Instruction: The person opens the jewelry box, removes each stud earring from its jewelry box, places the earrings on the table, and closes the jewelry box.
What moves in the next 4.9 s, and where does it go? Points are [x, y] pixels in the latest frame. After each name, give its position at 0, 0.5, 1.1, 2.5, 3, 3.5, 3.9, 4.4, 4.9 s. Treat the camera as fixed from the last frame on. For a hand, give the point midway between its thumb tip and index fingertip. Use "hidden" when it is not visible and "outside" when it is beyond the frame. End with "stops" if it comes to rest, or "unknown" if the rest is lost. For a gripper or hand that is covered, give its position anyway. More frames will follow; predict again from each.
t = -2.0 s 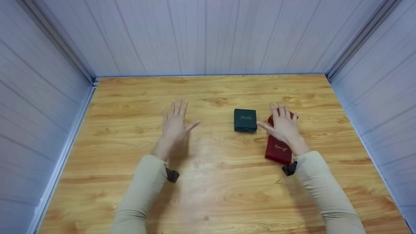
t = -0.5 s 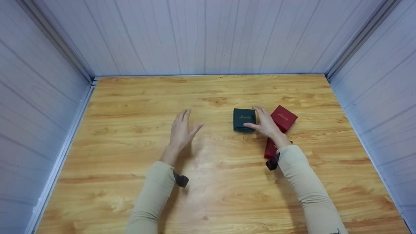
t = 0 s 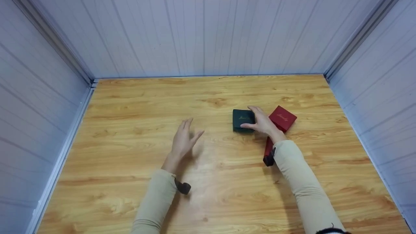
dark green jewelry box lid: [244, 118] [244, 118] [242, 119] [242, 119] [241, 121] [239, 128] [238, 136] [237, 145] [234, 154]
left hand: [195, 123] [197, 128] [200, 137] [206, 145] [206, 147] [208, 151] [210, 153] [213, 156] [215, 160]
right hand: [243, 114] [239, 116] [237, 119] [238, 119] [237, 120] [235, 129] [234, 135] [233, 145] [229, 155]

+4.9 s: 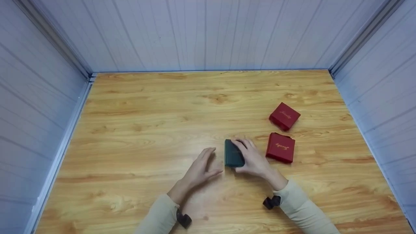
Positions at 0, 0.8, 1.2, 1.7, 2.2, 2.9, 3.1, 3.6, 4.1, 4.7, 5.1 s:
dark green jewelry box lid: [235, 153] [228, 164] [226, 166] stops
right hand: [231, 154] [223, 164] [221, 166] stops

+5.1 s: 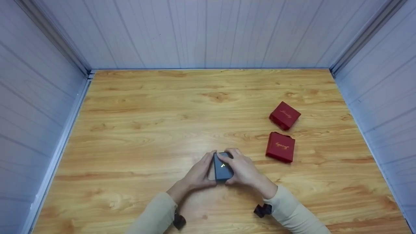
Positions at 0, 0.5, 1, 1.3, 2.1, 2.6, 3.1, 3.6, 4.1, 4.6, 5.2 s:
dark green jewelry box lid: [225, 166] [225, 166] [227, 170] [232, 172] [249, 164] [254, 162] stops
green jewelry box base with black insert: hidden hidden hidden [219, 166] [226, 166] stops
right hand: [219, 167] [218, 167] [220, 171] [225, 172] [242, 166] [247, 164] [246, 164] [246, 163] [246, 164] [245, 162] [240, 159]

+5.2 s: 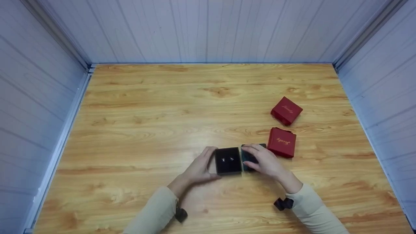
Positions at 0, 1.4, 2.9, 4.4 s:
right hand: [241, 154] [231, 157] stops

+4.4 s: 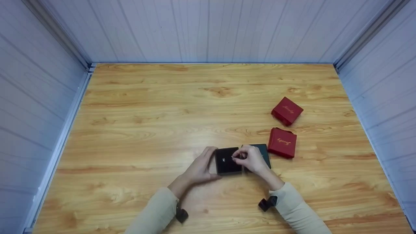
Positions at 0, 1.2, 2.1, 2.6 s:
small silver stud earring: [233, 157] [235, 144] [239, 127] [239, 119]
right hand: [231, 157] [233, 144] [236, 125] [238, 118]

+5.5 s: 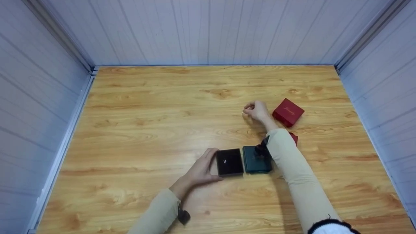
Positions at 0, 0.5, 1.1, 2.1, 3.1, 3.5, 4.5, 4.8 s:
right hand: [242, 109] [241, 111] [239, 120] [234, 136] [226, 153] [223, 157] stops

